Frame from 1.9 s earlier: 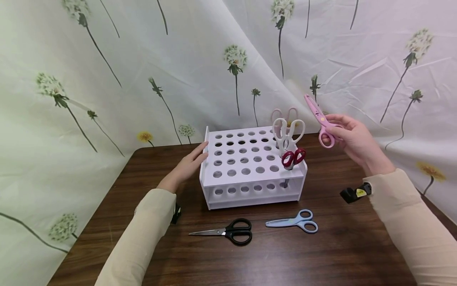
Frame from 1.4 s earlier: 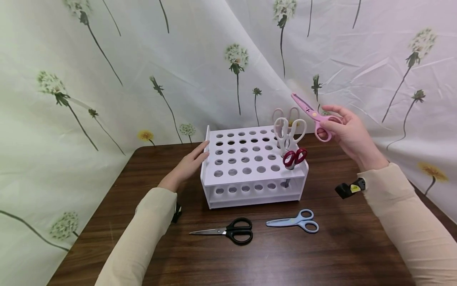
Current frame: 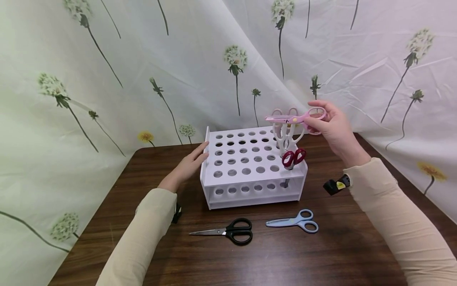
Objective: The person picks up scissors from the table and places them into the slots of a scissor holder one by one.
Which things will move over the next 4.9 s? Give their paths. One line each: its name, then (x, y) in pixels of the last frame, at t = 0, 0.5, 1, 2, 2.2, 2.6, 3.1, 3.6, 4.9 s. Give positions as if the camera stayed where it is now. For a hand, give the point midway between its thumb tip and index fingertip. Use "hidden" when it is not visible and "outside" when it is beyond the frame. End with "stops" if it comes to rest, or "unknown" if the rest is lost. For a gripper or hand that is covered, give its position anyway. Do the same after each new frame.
pink craft scissors: (297, 120) (290, 127) (285, 133) (282, 142) (281, 144) (280, 147) (280, 149) (278, 154) (275, 160)
right hand: (295, 112) (287, 115) (280, 125) (273, 133) (273, 134) (272, 138) (271, 140) (270, 143) (271, 150)

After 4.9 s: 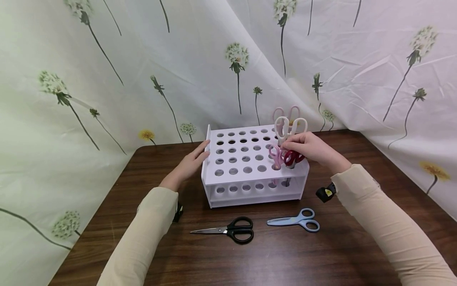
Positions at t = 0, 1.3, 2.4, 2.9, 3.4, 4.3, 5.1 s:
right hand: (273, 149) (282, 143) (304, 146) (304, 154) (305, 162) (303, 177) (300, 186)

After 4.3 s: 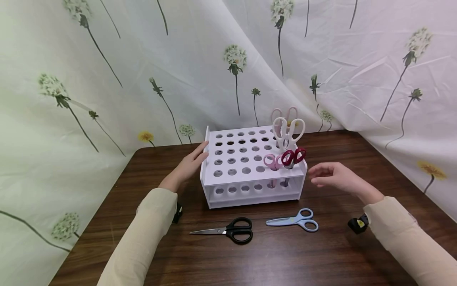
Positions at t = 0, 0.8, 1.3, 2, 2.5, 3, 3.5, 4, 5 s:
light blue scissors: (295, 221) (295, 221) (295, 221) (295, 221) (295, 221) (295, 221) (297, 218) (296, 215) (291, 189)
right hand: (301, 177) (298, 186) (299, 193) (296, 202) (294, 209) (297, 215) (301, 213) (299, 208) (296, 184)

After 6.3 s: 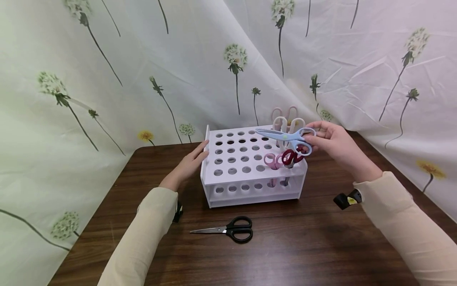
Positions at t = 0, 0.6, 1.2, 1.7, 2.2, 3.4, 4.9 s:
light blue scissors: (289, 137) (285, 129) (280, 127) (277, 135) (273, 140) (269, 147) (265, 154)
right hand: (294, 134) (289, 122) (284, 117) (276, 120) (270, 123) (260, 130) (252, 139)

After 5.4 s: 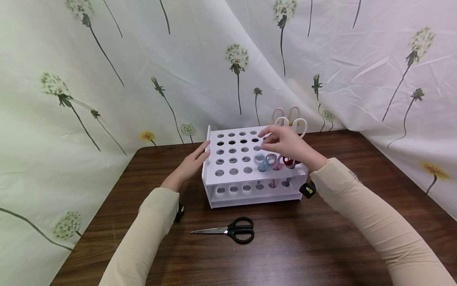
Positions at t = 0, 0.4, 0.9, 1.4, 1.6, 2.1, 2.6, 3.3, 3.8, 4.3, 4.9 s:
right hand: (250, 144) (250, 145) (252, 141) (249, 145) (248, 150) (245, 167) (241, 183) (239, 193) (237, 201) (237, 207) (235, 214)

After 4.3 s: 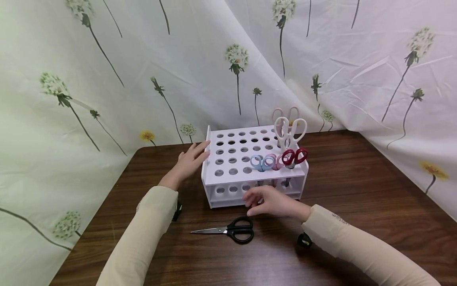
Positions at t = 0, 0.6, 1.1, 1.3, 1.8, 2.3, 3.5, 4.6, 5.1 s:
black-handled scissors: (228, 230) (228, 230) (228, 230) (228, 230) (228, 230) (230, 227) (236, 205) (248, 167) (254, 145)
right hand: (236, 207) (234, 214) (232, 217) (232, 219) (233, 225) (234, 224) (240, 191) (253, 141) (260, 120)

